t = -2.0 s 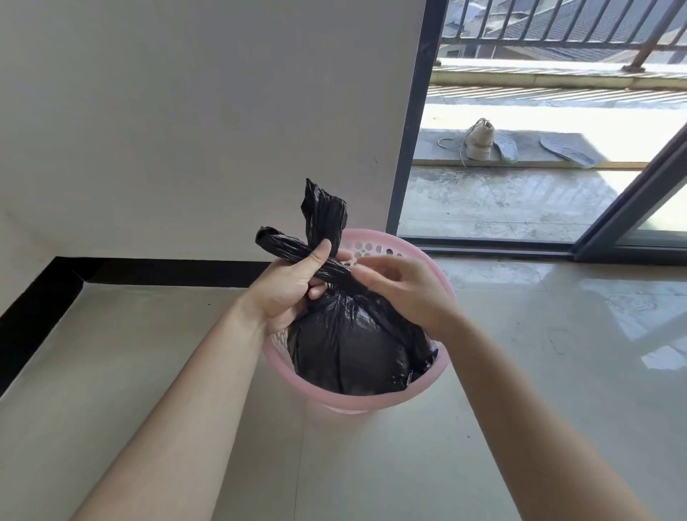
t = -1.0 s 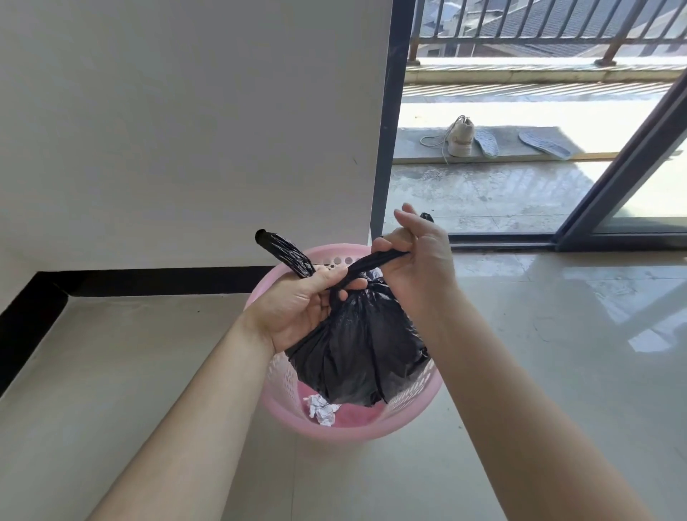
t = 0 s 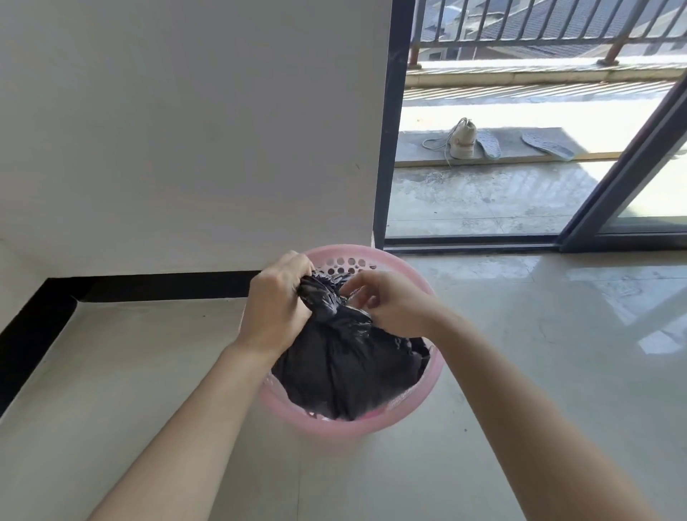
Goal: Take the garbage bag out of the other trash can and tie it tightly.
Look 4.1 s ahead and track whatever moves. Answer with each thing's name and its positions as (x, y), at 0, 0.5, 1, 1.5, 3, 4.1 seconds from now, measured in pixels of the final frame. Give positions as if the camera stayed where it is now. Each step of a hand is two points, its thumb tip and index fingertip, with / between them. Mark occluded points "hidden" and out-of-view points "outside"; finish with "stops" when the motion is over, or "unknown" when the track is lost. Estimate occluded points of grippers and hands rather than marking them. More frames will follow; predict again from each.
filled black garbage bag: (346, 354) (344, 332) (340, 347) (340, 352) (334, 355) (343, 345)
left hand: (300, 292)/(307, 283) (320, 273)/(319, 260) (316, 277)/(307, 273) (322, 293)/(307, 271) (287, 267)/(287, 273) (318, 276)/(312, 266)
right hand: (365, 312)/(343, 297) (358, 291)/(334, 270) (334, 311)/(319, 298) (348, 279)/(341, 273) (349, 293)/(370, 311) (355, 276)/(356, 296)

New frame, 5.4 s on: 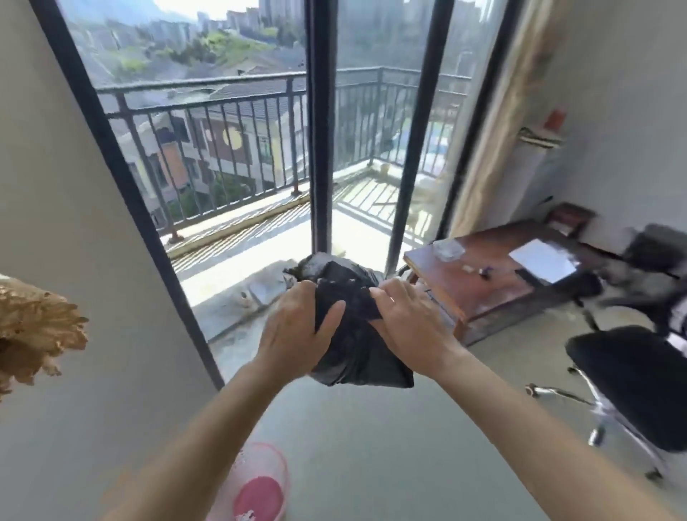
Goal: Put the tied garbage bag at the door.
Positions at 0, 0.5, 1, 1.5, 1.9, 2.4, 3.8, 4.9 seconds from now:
filled black garbage bag: (354, 328) outside hidden hidden hidden hidden hidden hidden
left hand: (339, 301)/(318, 305) outside unknown
right hand: (371, 319)/(374, 292) outside unknown

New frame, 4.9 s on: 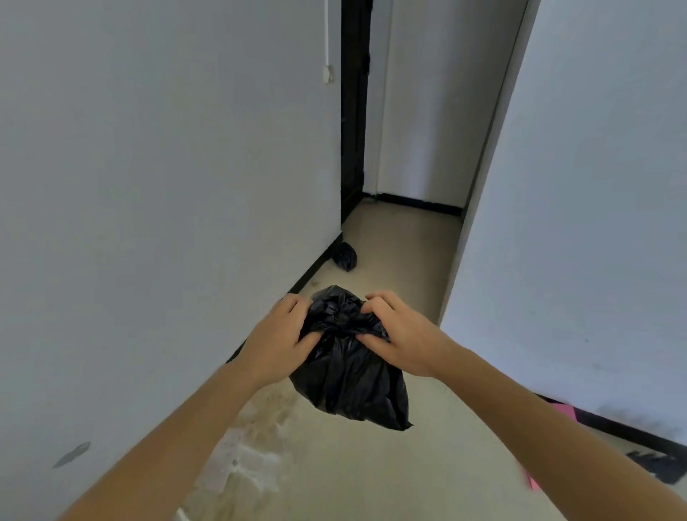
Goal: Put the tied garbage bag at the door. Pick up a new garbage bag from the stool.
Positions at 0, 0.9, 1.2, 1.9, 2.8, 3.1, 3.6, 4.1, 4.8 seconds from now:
filled black garbage bag: (346, 360) (348, 183) (345, 178) (347, 206) (332, 256) (332, 256) (332, 256) hidden hidden
left hand: (321, 326)/(316, 314) (335, 170)/(333, 166) (337, 166)/(333, 166) (339, 201)/(337, 202) (330, 247)/(326, 246) (330, 195)/(327, 196) (307, 138)/(298, 135) (288, 154)/(273, 152) (350, 343)/(354, 396)
right hand: (361, 334)/(362, 314) (354, 171)/(354, 167) (350, 168)/(351, 167) (351, 202)/(351, 202) (340, 248)/(340, 247) (340, 197)/(341, 198) (318, 141)/(314, 138) (267, 142)/(250, 135) (272, 353)/(221, 374)

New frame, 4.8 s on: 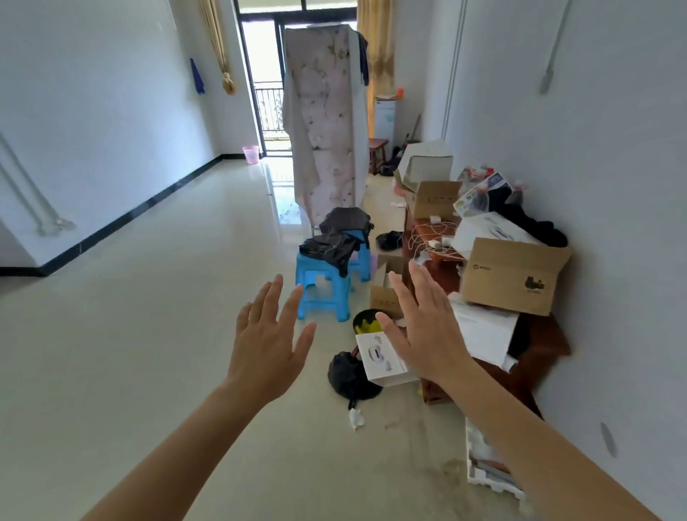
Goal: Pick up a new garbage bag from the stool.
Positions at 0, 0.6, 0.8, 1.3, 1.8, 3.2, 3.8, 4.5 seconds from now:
empty black garbage bag: (328, 250) (328, 250) (328, 250) (328, 250) (328, 250) (244, 188) (229, 162) (211, 139)
left hand: (313, 324)/(298, 291) (246, 214)/(236, 206) (251, 186)/(245, 181) (298, 187)/(297, 186) (308, 231)/(311, 230) (204, 165)/(207, 163) (222, 137)/(226, 132) (204, 119)/(204, 118)
right hand: (381, 311)/(394, 272) (285, 213)/(290, 197) (288, 197)/(294, 186) (325, 201)/(332, 201) (335, 237)/(341, 239) (237, 163)/(230, 164) (235, 138)/(235, 140) (213, 116)/(214, 113)

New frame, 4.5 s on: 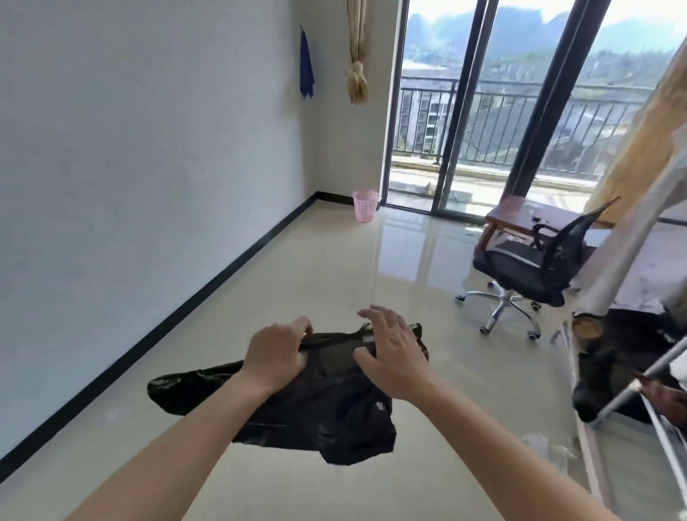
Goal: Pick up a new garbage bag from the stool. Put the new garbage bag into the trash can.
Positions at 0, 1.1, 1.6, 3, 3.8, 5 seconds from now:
empty black garbage bag: (317, 400) (354, 180) (368, 158) (366, 180) (364, 207) (369, 209)
left hand: (307, 344)/(309, 332) (333, 145)/(332, 147) (359, 140)/(363, 138) (359, 174)/(360, 173) (357, 193)/(358, 192) (355, 197)/(356, 197)
right hand: (360, 350)/(360, 314) (371, 167)/(371, 161) (378, 143)/(378, 142) (372, 173)/(370, 173) (370, 198)/(371, 200) (381, 198)/(380, 199)

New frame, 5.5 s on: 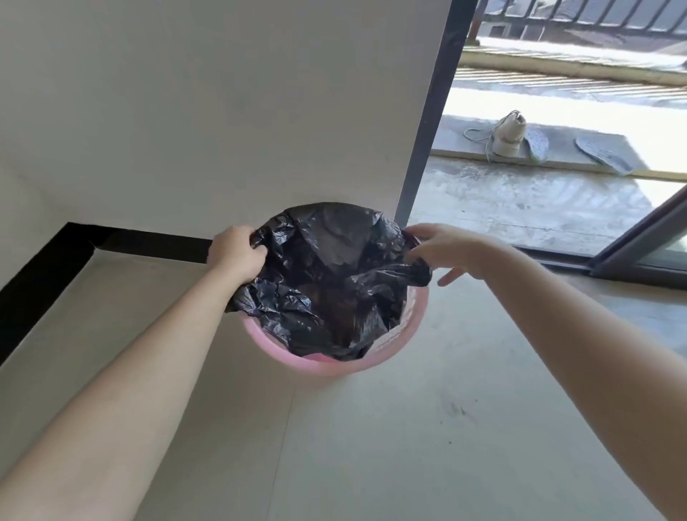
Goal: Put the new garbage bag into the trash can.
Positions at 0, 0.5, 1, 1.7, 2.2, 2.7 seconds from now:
left hand: (262, 247)/(257, 246) (257, 258)/(210, 244) (231, 298)/(233, 309) (251, 342)/(257, 334) (257, 262)/(257, 243) (294, 297)/(294, 289)
right hand: (409, 260)/(401, 240) (422, 236)/(427, 253) (432, 308)/(415, 296) (414, 324)/(404, 325) (419, 258)/(420, 231) (349, 303)/(345, 288)

